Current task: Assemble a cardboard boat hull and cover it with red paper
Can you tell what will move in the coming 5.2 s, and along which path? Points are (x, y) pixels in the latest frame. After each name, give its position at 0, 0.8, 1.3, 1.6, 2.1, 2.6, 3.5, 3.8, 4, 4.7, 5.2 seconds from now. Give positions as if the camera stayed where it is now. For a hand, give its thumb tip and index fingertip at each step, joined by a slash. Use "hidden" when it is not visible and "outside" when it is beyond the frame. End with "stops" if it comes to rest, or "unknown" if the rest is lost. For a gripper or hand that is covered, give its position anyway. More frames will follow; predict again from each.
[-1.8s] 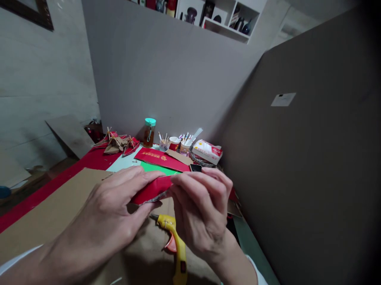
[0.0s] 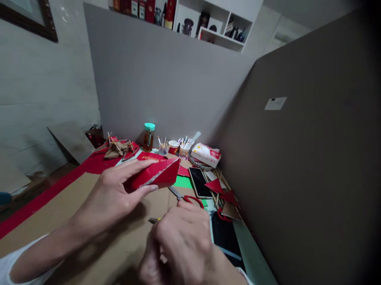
red and brown cardboard boat hull: (155, 176) (147, 184) (155, 186) (155, 193) (156, 201) (162, 160) (141, 155) (167, 170) (178, 181) (113, 264) (118, 269)
left hand: (155, 182)/(156, 163) (133, 166)/(136, 155) (142, 188)/(144, 177) (148, 202)/(150, 184) (152, 215)/(149, 203) (131, 144)/(135, 144) (147, 173)/(122, 190) (152, 214)/(159, 181) (131, 211)/(141, 196) (137, 201)/(135, 202) (138, 207)/(138, 210)
right hand: (154, 236)/(152, 259) (195, 178)/(187, 181) (190, 176)/(186, 175) (199, 172)/(196, 174) (188, 176)/(190, 166) (171, 191)/(165, 192) (167, 183)/(165, 187) (191, 166)/(191, 173) (182, 170)/(182, 177) (144, 216)/(148, 222) (144, 215)/(146, 222)

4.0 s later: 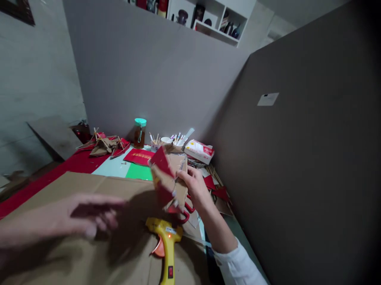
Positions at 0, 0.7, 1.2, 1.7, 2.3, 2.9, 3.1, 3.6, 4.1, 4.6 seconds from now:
red and brown cardboard boat hull: (168, 179) (92, 272) (97, 276) (91, 280) outside (91, 282) (98, 269) (98, 264) (106, 266) (109, 264)
left hand: (112, 213)/(126, 196) (122, 201)/(120, 202) (123, 207)/(125, 211) (122, 212)/(122, 218) (121, 214)/(118, 222) (121, 202)/(128, 202) (119, 205)/(121, 209) (116, 205)/(119, 211) (117, 210)/(120, 219) (118, 213)/(123, 220)
right hand: (172, 167)/(172, 174) (130, 217)/(135, 222) (130, 215)/(133, 223) (131, 221)/(130, 231) (129, 223)/(133, 232) (134, 209)/(141, 219) (132, 203)/(140, 209) (124, 211)/(126, 220) (128, 214)/(130, 229) (126, 216)/(130, 231)

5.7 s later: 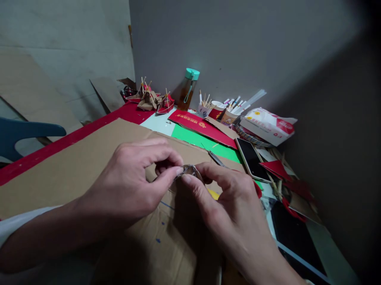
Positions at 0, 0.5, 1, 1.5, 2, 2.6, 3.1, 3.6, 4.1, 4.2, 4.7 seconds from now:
red and brown cardboard boat hull: (164, 237) (167, 246) (157, 254) (181, 224) (189, 226) (173, 227) (175, 229) (174, 234) (171, 226) (173, 222) (172, 223)
left hand: (178, 163)/(180, 173) (176, 171)/(182, 182) (181, 151)/(184, 159) (168, 136)/(167, 129) (177, 151)/(181, 155) (184, 159)/(176, 170) (180, 165)/(178, 172) (178, 164)/(177, 172) (182, 163)/(179, 170) (185, 161)/(178, 163) (190, 165)/(191, 164)
right hand: (186, 174)/(190, 194) (190, 186)/(189, 202) (185, 173)/(194, 189) (229, 145)/(235, 164) (237, 143)/(236, 150) (197, 162)/(200, 165) (199, 172)/(199, 179) (199, 173)/(195, 178) (198, 168)/(198, 177) (200, 164)/(204, 174) (197, 166)/(195, 169)

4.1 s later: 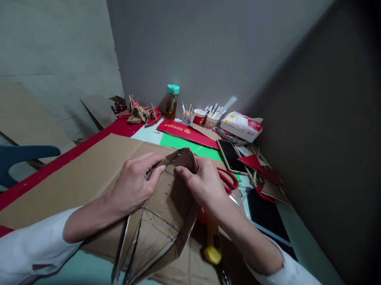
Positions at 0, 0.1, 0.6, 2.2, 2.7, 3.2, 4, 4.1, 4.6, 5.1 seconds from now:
red and brown cardboard boat hull: (158, 215) (160, 212) (159, 213) (181, 146) (159, 137) (161, 142) (163, 142) (160, 139) (167, 143) (163, 136)
left hand: (164, 165)/(163, 171) (167, 163)/(162, 166) (170, 166)/(174, 166) (179, 175)/(182, 171) (147, 145)/(155, 143) (146, 143)/(157, 141) (144, 144)/(156, 139) (141, 144)/(152, 137) (146, 147)/(157, 140) (149, 151)/(158, 143)

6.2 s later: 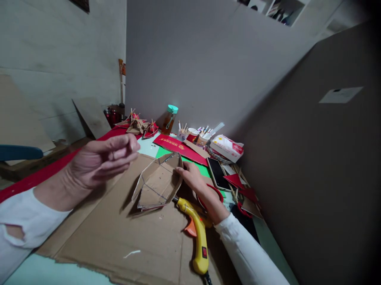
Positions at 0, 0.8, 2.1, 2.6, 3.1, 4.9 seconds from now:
red and brown cardboard boat hull: (157, 184) (158, 246) (163, 246) (166, 231) (184, 221) (174, 250)
left hand: (139, 147)/(133, 148) (169, 187)/(170, 195) (171, 193)/(172, 198) unknown
right hand: (172, 166)/(175, 166) (176, 197)/(175, 204) (176, 202)/(185, 215) (189, 194)/(185, 199) (216, 232)/(200, 201) (193, 253)/(178, 219)

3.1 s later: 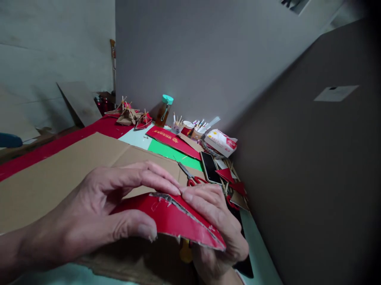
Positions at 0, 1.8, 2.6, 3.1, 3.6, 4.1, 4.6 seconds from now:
red and brown cardboard boat hull: (167, 218) (154, 248) (155, 256) (165, 259) (147, 254) (158, 256) (166, 258)
right hand: (200, 229)/(185, 196) (175, 250)/(161, 215) (181, 264)/(163, 218) (202, 273)/(175, 217) (176, 188)/(174, 194) (170, 195)/(172, 198) (167, 197)/(169, 205)

